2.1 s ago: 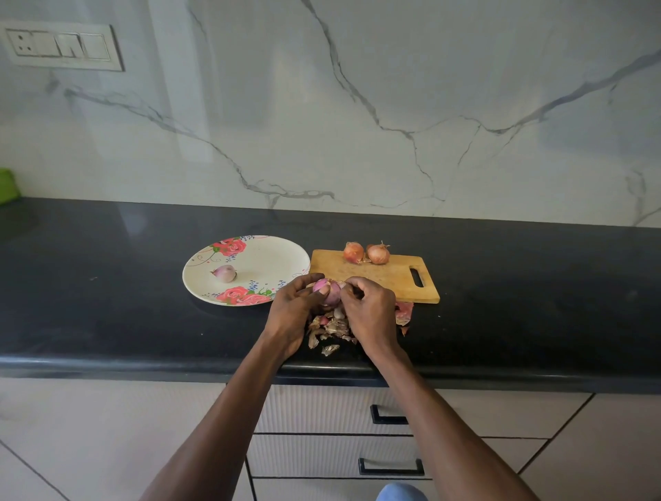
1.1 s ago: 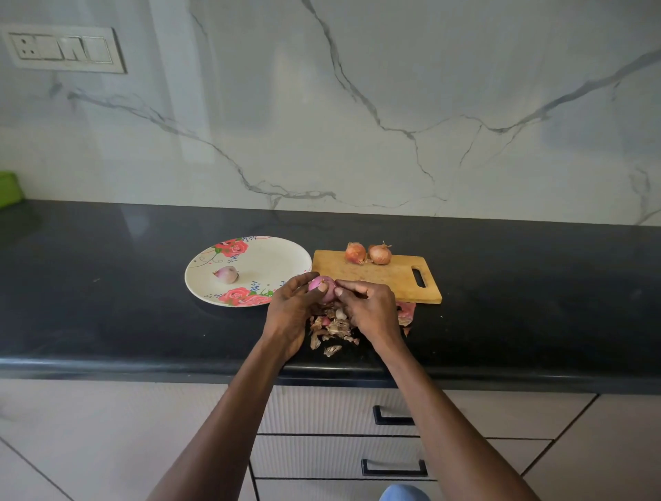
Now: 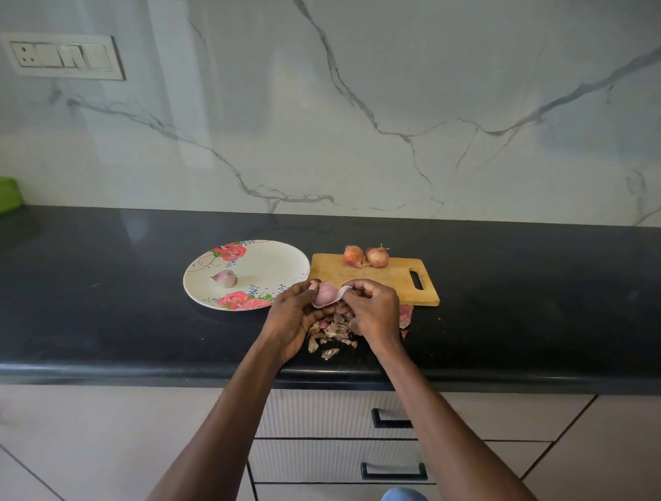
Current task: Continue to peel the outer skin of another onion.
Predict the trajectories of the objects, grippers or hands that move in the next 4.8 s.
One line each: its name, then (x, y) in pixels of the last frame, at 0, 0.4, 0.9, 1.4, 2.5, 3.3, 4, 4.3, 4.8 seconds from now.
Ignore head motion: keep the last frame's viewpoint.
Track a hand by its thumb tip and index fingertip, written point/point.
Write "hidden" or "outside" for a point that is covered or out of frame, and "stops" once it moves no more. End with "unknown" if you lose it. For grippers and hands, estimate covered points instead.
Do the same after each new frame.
left hand: (317, 288)/(325, 287) (315, 285)/(324, 287) (311, 280)/(316, 276) (321, 286)/(325, 278) (330, 290)/(333, 284) (310, 277)/(321, 283) (327, 283)/(336, 291) (330, 286)/(338, 292) (330, 288)/(336, 289)
right hand: (344, 291)/(340, 289) (345, 292)/(340, 294) (336, 291)/(337, 286) (341, 289)/(341, 277) (350, 286)/(345, 280) (327, 291)/(327, 282) (327, 289)/(330, 301) (330, 289)/(332, 297) (329, 289)/(333, 292)

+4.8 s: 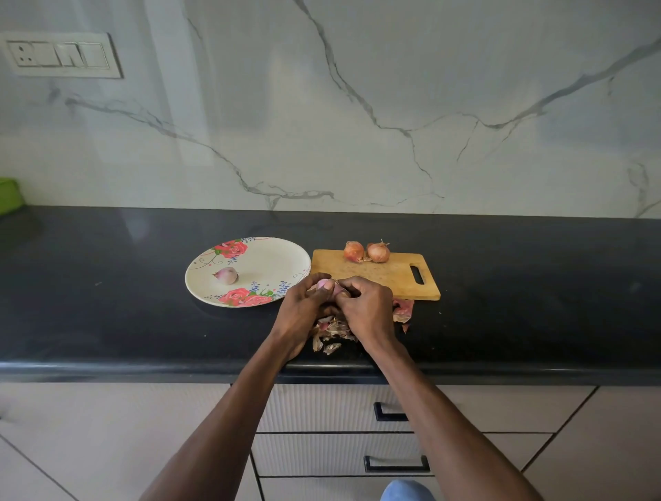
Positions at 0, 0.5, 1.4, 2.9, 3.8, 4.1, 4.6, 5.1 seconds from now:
left hand: (331, 284)/(337, 284) (318, 273)/(329, 281) (332, 278)/(332, 282) (324, 281)/(326, 278) (331, 288)/(331, 282) (321, 283)/(328, 283) (313, 275)/(322, 277) (325, 282)/(331, 280)
right hand: (329, 285)/(334, 288) (349, 287)/(342, 282) (330, 282)/(334, 286) (329, 280)/(339, 269) (332, 287)/(338, 299) (347, 286)/(343, 291) (333, 281)/(340, 271) (328, 289)/(330, 279)

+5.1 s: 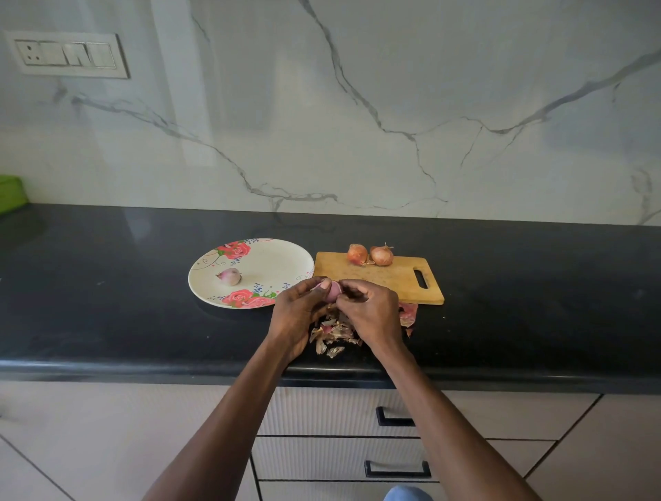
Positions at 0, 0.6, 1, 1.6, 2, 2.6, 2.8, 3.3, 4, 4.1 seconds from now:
left hand: (329, 284)/(335, 283) (335, 286)/(336, 288) (331, 285)/(336, 289) (315, 279)/(328, 283) (330, 289)/(325, 279) (322, 287)/(324, 279) (326, 284)/(330, 281) (336, 290)/(341, 289) (319, 272)/(324, 283) (314, 270)/(325, 283)
right hand: (332, 292)/(334, 282) (339, 292)/(340, 291) (347, 289)/(346, 286) (358, 287)/(352, 286) (362, 284)/(355, 281) (338, 288)/(343, 270) (336, 293)/(337, 278) (347, 290)/(346, 292) (334, 288)/(335, 278) (323, 295)/(330, 280)

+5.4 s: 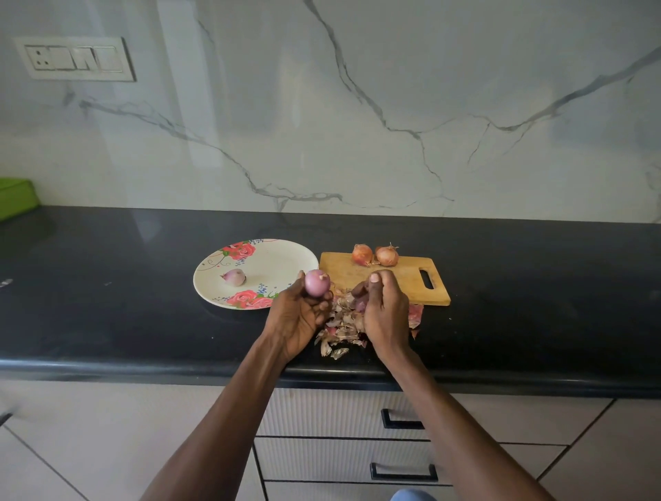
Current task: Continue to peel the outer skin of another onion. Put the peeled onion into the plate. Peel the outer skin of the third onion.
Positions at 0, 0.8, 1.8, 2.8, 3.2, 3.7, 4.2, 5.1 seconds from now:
pink peeled onion: (317, 282) (220, 269) (216, 268) (223, 268) stops
orange-skinned onion: (387, 255) (387, 255) (387, 255) (387, 255) (386, 256) (369, 243) (359, 248) (362, 258)
left hand: (307, 274)/(330, 284) (230, 272)/(211, 263) (217, 275)/(204, 262) (333, 251)/(334, 243) (351, 239)/(355, 233) (363, 240)/(358, 226) (355, 261)/(357, 230) (355, 249)/(358, 248)
right hand: (372, 276)/(363, 284) (291, 274)/(287, 263) (253, 286)/(255, 282) (399, 250)/(399, 240) (380, 261)/(386, 243) (361, 258)/(368, 233) (366, 240)/(359, 251) (355, 271)/(356, 249)

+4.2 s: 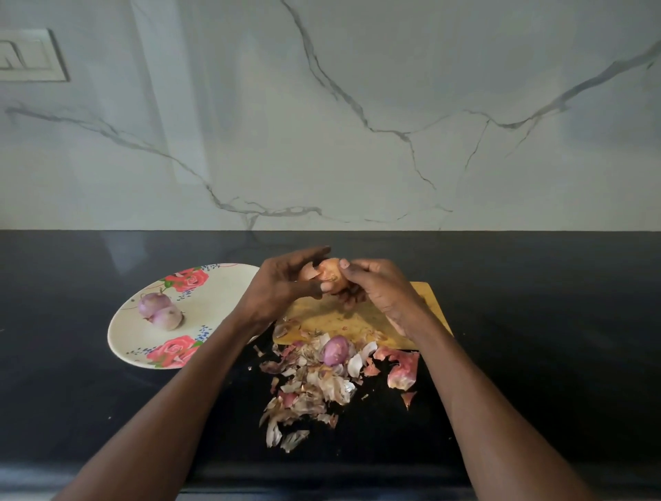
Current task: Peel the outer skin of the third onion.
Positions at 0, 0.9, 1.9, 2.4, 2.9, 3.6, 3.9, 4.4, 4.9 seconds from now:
orange-skinned onion: (332, 275) (334, 288) (360, 289) (348, 289) (342, 286) stops
left hand: (327, 292)/(329, 251) (325, 277)/(330, 274) (330, 295)/(337, 272) (340, 302)/(344, 276) (340, 299)/(336, 270) (328, 279)/(336, 276) (332, 283)/(344, 279) (332, 282)/(344, 272) (332, 276)/(344, 272)
right hand: (340, 264)/(332, 278) (325, 307)/(328, 276) (358, 305)/(355, 275) (358, 289)/(349, 279) (351, 286)/(340, 276) (346, 298)/(342, 278) (353, 290)/(350, 281) (343, 290)/(342, 277) (355, 279)/(350, 281)

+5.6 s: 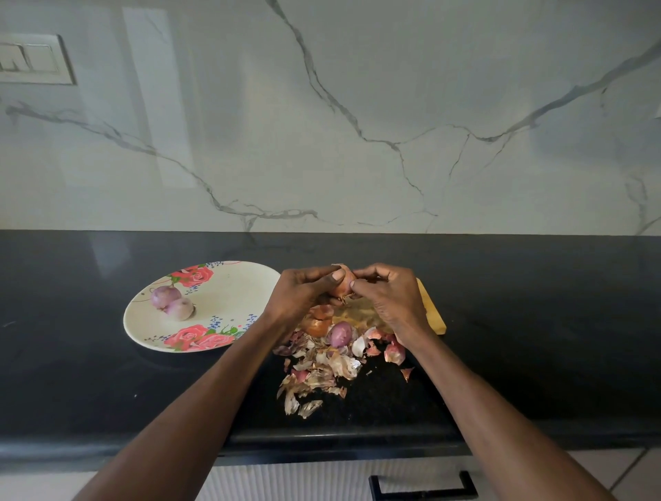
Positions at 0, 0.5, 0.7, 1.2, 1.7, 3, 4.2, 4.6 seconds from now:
left hand: (339, 274)/(345, 270) (337, 271)/(340, 271) (340, 275)/(341, 274) (333, 270)/(338, 271) (337, 273)/(336, 270) (325, 275)/(336, 266) (334, 273)/(331, 265) (347, 291)/(329, 269)

